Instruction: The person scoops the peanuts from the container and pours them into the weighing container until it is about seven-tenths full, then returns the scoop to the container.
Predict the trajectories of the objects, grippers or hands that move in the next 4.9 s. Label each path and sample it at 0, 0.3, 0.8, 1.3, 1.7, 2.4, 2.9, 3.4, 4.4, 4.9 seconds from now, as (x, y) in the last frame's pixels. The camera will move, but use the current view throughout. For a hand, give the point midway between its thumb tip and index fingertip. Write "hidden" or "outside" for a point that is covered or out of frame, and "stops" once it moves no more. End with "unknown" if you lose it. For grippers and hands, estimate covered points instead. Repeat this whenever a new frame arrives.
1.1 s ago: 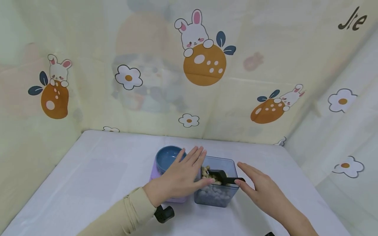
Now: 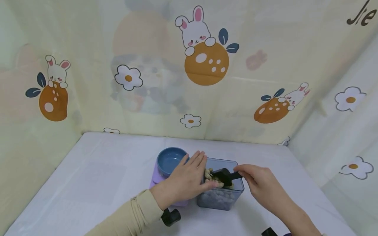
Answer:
black plastic scoop: (227, 176) (230, 173) (229, 175) (230, 180) (234, 173) (231, 174) (230, 179) (231, 179) (225, 179) (227, 179)

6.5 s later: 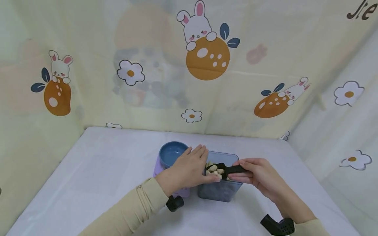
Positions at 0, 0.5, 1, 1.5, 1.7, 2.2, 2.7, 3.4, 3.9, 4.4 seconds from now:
black plastic scoop: (225, 170) (226, 170) (232, 168) (233, 167) (234, 165) (226, 156) (209, 147) (200, 144) (196, 145) (194, 145)
right hand: (240, 162) (241, 162) (251, 162) (253, 162) (253, 160) (244, 150) (227, 140) (217, 137) (210, 138) (208, 138)

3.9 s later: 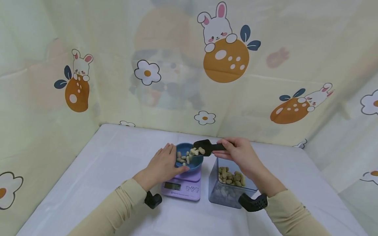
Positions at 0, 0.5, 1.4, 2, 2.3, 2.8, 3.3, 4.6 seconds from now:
black plastic scoop: (210, 147) (208, 148) (236, 150) (254, 159) (257, 166) (254, 168) (246, 173) (236, 179)
right hand: (224, 141) (223, 142) (254, 145) (275, 155) (276, 159) (271, 161) (258, 166) (246, 171)

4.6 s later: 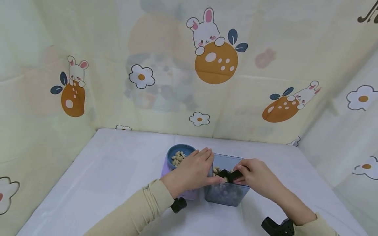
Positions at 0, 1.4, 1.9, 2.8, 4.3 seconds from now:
black plastic scoop: (229, 176) (229, 176) (231, 173) (231, 172) (239, 168)
right hand: (239, 169) (240, 167) (243, 166) (246, 164) (259, 164)

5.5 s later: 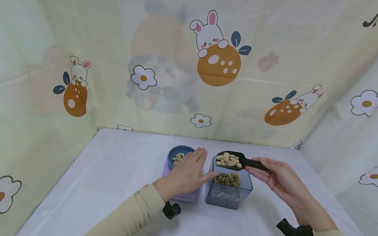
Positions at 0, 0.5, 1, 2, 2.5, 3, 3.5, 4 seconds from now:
black plastic scoop: (240, 161) (231, 158) (221, 155) (205, 152) (207, 151) (209, 150) (213, 149) (229, 149)
right hand: (261, 157) (252, 154) (239, 150) (222, 146) (220, 146) (223, 145) (230, 144) (247, 145)

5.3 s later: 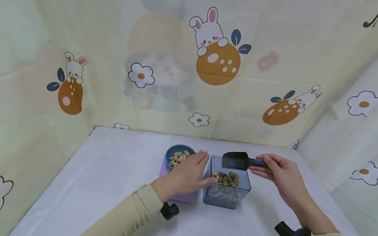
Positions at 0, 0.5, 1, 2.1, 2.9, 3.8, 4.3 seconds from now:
black plastic scoop: (243, 161) (240, 167) (235, 171) (229, 178) (229, 176) (230, 175) (226, 174)
right hand: (262, 156) (257, 159) (248, 162) (241, 169) (241, 167) (243, 166) (239, 164)

